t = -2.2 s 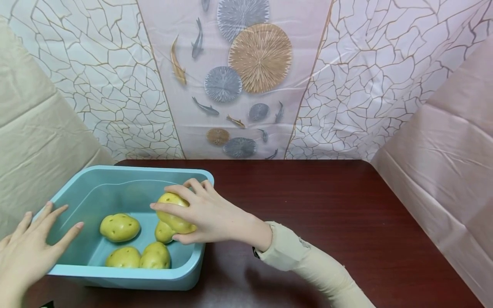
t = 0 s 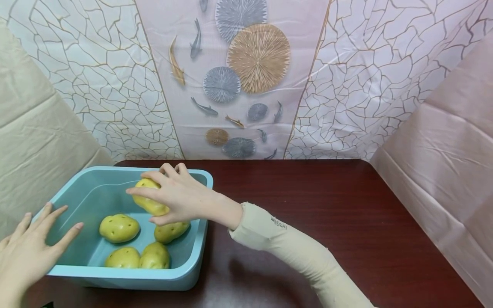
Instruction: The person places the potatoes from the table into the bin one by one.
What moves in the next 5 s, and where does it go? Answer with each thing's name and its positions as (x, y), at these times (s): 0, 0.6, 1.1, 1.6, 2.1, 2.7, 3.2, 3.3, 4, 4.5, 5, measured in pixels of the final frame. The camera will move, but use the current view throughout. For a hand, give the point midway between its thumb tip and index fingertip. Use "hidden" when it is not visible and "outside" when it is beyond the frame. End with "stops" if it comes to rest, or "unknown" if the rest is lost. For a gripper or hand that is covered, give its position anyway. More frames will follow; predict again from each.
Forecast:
yellow-green potato: (152, 197) (148, 193) (145, 192) (145, 191) (144, 191) (143, 191) (183, 246) stops

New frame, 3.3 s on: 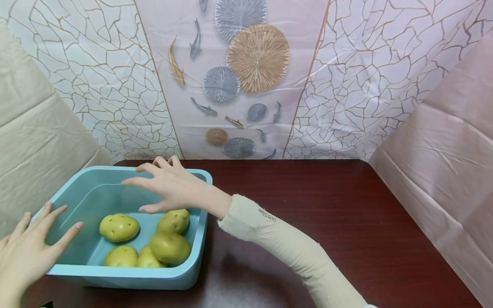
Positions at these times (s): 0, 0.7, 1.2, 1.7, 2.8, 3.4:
right hand: (139, 197) (160, 196) (173, 196) (192, 200) (230, 210) unknown

